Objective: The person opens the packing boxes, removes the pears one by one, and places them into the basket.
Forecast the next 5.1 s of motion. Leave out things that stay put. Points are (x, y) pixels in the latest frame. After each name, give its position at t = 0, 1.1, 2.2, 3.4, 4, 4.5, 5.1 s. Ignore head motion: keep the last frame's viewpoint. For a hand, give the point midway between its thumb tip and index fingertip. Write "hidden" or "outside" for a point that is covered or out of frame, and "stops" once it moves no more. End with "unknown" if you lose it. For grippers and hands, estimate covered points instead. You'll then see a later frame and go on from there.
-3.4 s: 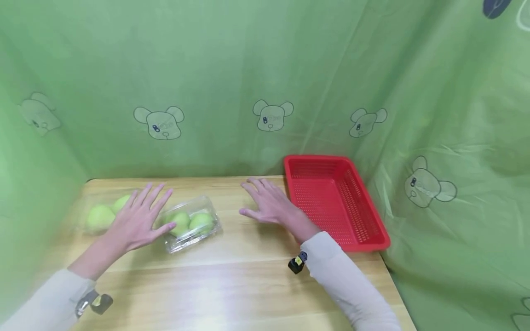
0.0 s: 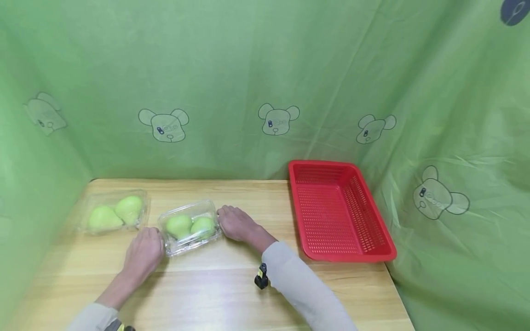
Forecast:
clear plastic clamshell box with two pears: (190, 227) (202, 229) (223, 232) (228, 234) stops
left hand: (173, 237) (184, 236) (206, 235) (214, 233) (213, 234) (214, 237) (216, 242)
right hand: (233, 217) (246, 224) (265, 231) (271, 233) stops

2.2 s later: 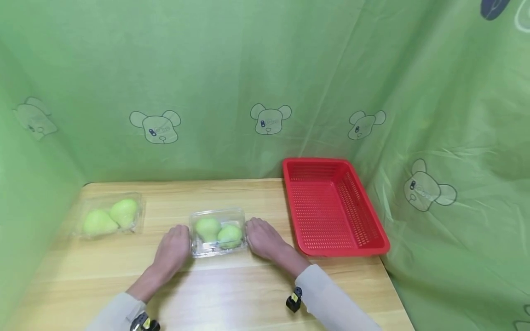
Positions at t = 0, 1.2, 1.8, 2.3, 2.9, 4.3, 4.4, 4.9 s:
left hand: (202, 236) (210, 233) (209, 234) (210, 237) (213, 242) (216, 248) (216, 248) (221, 250)

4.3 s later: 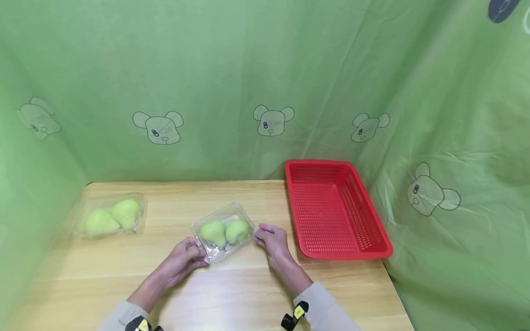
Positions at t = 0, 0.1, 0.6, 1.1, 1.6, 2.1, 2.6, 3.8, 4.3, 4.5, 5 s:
clear plastic clamshell box with two pears: (224, 233) (223, 232) (224, 233) (225, 230) (227, 227) (227, 226) stops
left hand: (217, 249) (218, 249) (222, 251) (227, 247) (229, 245) (231, 242) (232, 241) stops
right hand: (271, 228) (270, 229) (265, 232) (260, 235) (257, 236) (255, 237) (252, 240) stops

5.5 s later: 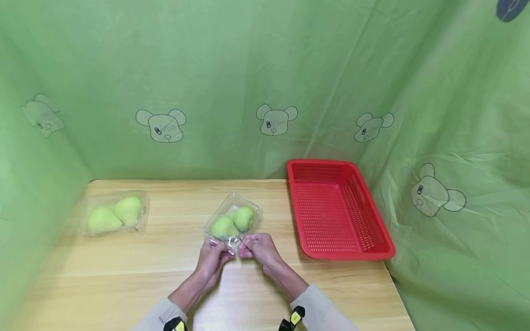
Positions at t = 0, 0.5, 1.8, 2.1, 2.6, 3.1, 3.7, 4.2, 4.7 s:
right hand: (255, 241) (257, 242) (265, 231) (268, 225) (273, 220) (274, 219) (272, 220) (269, 226) (264, 228)

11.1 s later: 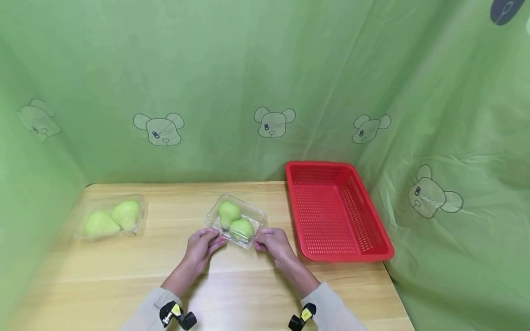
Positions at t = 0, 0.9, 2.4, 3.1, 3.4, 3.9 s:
left hand: (231, 230) (224, 229) (221, 238) (221, 240) stops
right hand: (269, 235) (275, 227) (280, 199) (279, 194) (279, 197) (278, 202)

